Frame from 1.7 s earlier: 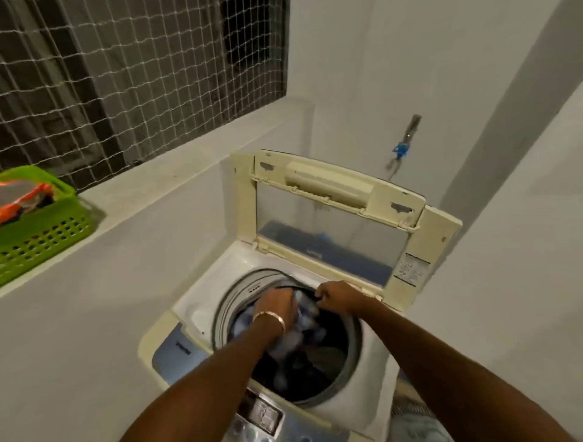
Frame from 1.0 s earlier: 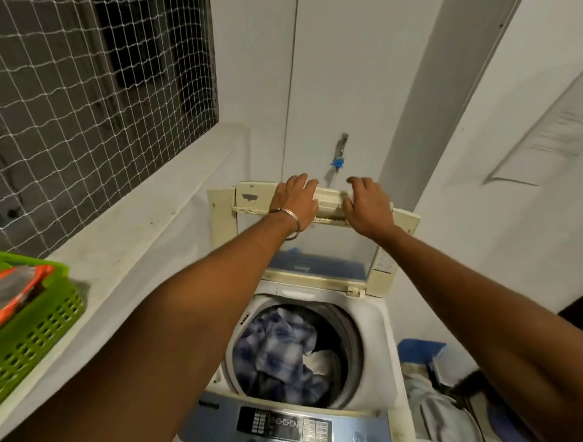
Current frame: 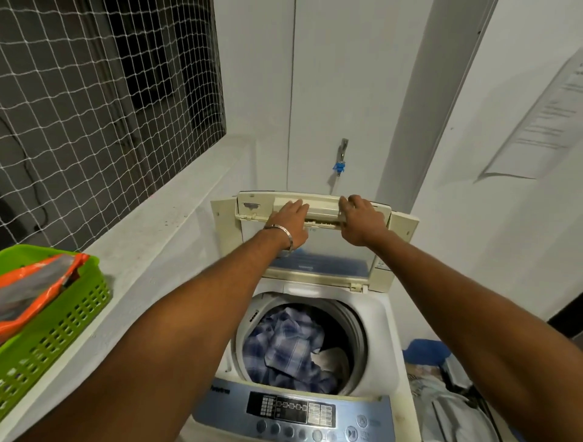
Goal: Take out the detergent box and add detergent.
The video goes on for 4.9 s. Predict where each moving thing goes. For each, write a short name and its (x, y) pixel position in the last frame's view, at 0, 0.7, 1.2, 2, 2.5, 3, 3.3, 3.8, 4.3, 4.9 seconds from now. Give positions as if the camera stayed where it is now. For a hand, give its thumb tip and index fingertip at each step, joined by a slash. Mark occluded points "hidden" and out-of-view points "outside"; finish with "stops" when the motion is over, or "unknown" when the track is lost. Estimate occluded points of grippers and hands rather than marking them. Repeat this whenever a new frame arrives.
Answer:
left hand: (305, 229)/(305, 201) (301, 223)/(306, 194) (304, 226)/(306, 193) (297, 238)/(302, 206) (290, 285)/(292, 255) (289, 296)/(283, 278) (293, 292)/(291, 300) (291, 279)/(297, 290) (294, 285)/(299, 295) (291, 286)/(292, 293)
right hand: (341, 227)/(342, 200) (335, 220)/(339, 194) (335, 229)/(341, 196) (333, 241)/(340, 205) (321, 282)/(329, 252) (316, 301)/(322, 280) (309, 310)/(313, 308) (309, 290)/(301, 295) (309, 297)/(303, 297) (314, 298)/(307, 298)

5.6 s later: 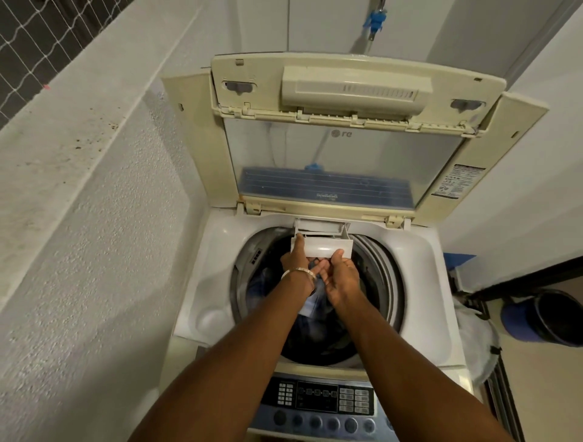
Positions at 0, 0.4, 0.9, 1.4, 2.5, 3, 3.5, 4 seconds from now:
white detergent drawer: (322, 242) (321, 252) (281, 240) (185, 213) outside outside outside outside
left hand: (305, 235)/(310, 246) (301, 258)/(306, 261) (264, 254)/(268, 257) (168, 237)/(179, 245) outside outside unknown
right hand: (337, 250)/(328, 254) (336, 264)/(323, 269) (306, 236)/(299, 242) (214, 188)/(208, 202) (8, 145)/(44, 162) outside/(36, 148) outside outside

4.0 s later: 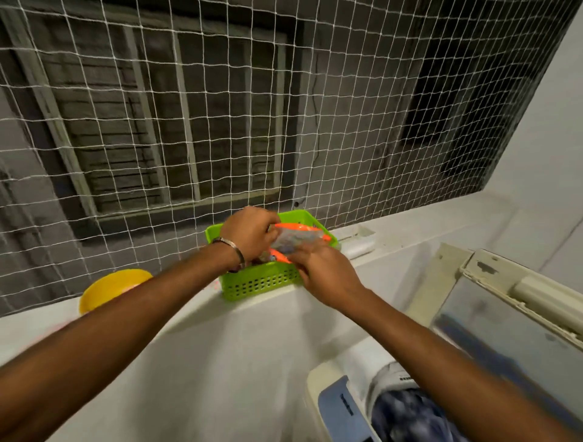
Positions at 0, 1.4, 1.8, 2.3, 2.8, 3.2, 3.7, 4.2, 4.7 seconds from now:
orange and white detergent bag: (293, 241) (271, 241) (268, 239) (265, 241) (274, 239) (279, 239) stops
small detergent spoon: hidden hidden hidden hidden (281, 240) (296, 240) (342, 232) (365, 234) (378, 230)
left hand: (280, 229)/(278, 229) (259, 232)/(264, 230) (254, 227)/(260, 227) stops
right hand: (298, 266)/(282, 258) (274, 238)/(279, 236) (274, 239)/(279, 234) (263, 241)/(264, 252) (288, 233)/(284, 237) (321, 234)/(317, 235) (372, 230)/(367, 233) (383, 238)/(380, 239) (398, 233)/(394, 234)

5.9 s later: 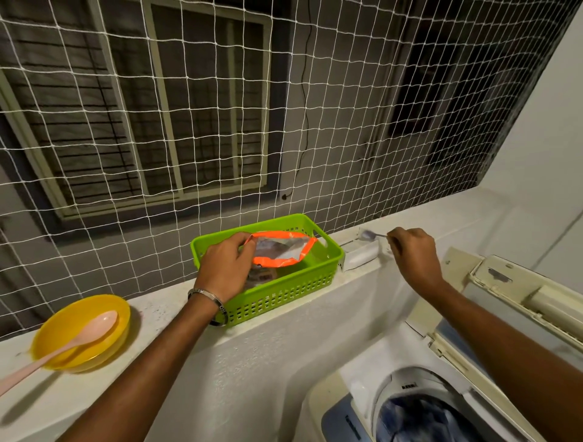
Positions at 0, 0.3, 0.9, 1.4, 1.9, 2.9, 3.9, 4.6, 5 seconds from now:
small detergent spoon: (376, 235) (377, 238) (367, 224) (289, 245) hidden hidden (272, 250) (315, 245) (361, 244)
right hand: (393, 241)/(393, 242) (396, 244)/(395, 245) (395, 233)/(387, 232) (317, 236)/(312, 246) (259, 246)/(260, 247) (258, 254)/(253, 263) (284, 245)/(274, 246) (350, 244)/(338, 244) (396, 245)/(385, 244)

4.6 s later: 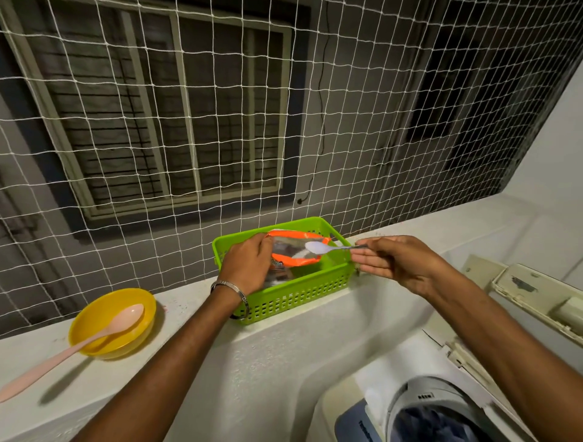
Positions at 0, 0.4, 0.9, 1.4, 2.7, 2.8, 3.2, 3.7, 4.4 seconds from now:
small detergent spoon: (332, 247) (378, 247) (389, 250) (378, 252) (372, 253) (372, 253) (371, 253) (378, 236) (298, 257)
right hand: (367, 247)/(355, 247) (414, 249)/(402, 248) (416, 256)/(408, 253) (401, 258)/(394, 252) (392, 265)/(385, 255) (391, 265)/(385, 256) (390, 265)/(384, 255) (407, 251)/(395, 246) (304, 256)/(296, 252)

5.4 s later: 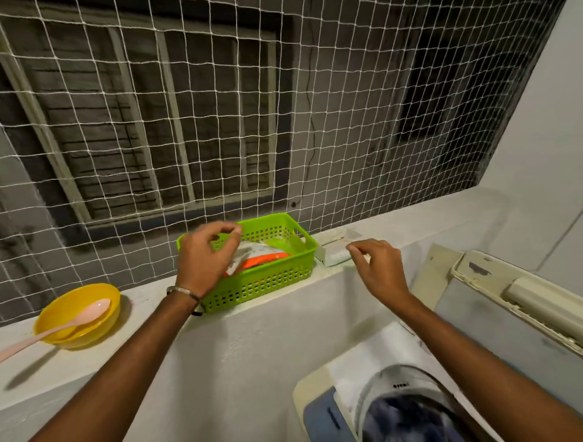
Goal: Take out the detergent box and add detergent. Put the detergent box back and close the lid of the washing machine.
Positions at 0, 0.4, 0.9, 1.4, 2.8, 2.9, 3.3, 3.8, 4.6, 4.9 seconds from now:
white detergent drawer: (338, 247) (338, 247) (338, 245) (372, 254) (475, 430) (476, 431) (476, 426) (476, 426) (477, 424) (477, 422)
left hand: (237, 228)/(241, 229) (351, 253)/(349, 249) (356, 254)/(318, 240) (372, 262)/(351, 244) (451, 411)/(451, 405) (452, 410)/(452, 405) (453, 404)/(453, 399) (456, 400)/(453, 398) (459, 397)/(460, 399) (461, 394)/(459, 396)
right hand: (352, 249)/(347, 251) (374, 242)/(372, 241) (353, 232)/(356, 233) (398, 246)/(395, 247) outside outside outside (494, 440)/(495, 436) (501, 439)/(498, 436) (505, 436)/(500, 434)

